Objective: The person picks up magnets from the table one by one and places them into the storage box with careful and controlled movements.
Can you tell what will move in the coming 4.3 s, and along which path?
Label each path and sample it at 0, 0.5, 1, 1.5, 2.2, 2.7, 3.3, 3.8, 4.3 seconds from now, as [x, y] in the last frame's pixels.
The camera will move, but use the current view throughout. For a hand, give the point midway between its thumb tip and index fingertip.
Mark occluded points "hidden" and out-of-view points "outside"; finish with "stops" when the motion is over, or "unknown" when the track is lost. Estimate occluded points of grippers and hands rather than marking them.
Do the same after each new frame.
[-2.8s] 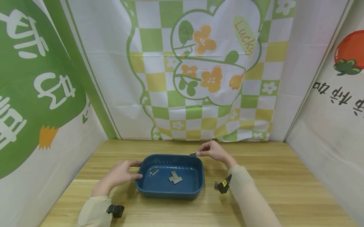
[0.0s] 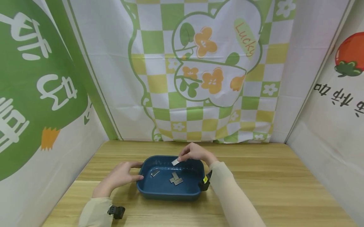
small rectangular silver magnet: [175, 162] [174, 170] [175, 177] stops
right hand: [174, 158] [173, 166] [176, 160] [181, 158] [187, 156] [194, 157] [200, 158] [204, 162] [206, 164]

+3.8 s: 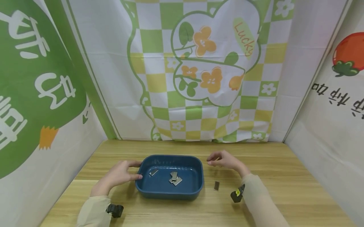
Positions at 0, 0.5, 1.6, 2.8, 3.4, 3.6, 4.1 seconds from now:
right hand: [203, 161] [205, 163] [209, 172] [211, 182] [212, 183] stops

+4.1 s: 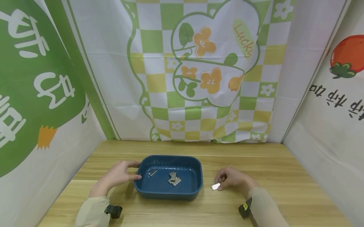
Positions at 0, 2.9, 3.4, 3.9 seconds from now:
small rectangular silver magnet: [216, 186] [215, 179] [214, 176] [212, 173]
right hand: [211, 185] [212, 177] [211, 174] [210, 171]

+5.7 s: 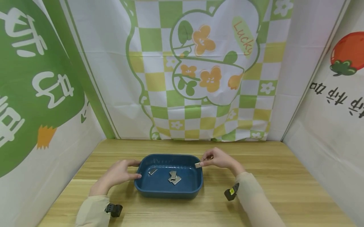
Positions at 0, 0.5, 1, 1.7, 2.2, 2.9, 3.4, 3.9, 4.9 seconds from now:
small rectangular silver magnet: [198, 165] [194, 164] [190, 163] [184, 163] [179, 164] [174, 165] [172, 170] [173, 173] [182, 186]
right hand: [195, 163] [191, 161] [188, 161] [181, 161] [177, 161] [172, 163] [171, 167] [172, 170] unknown

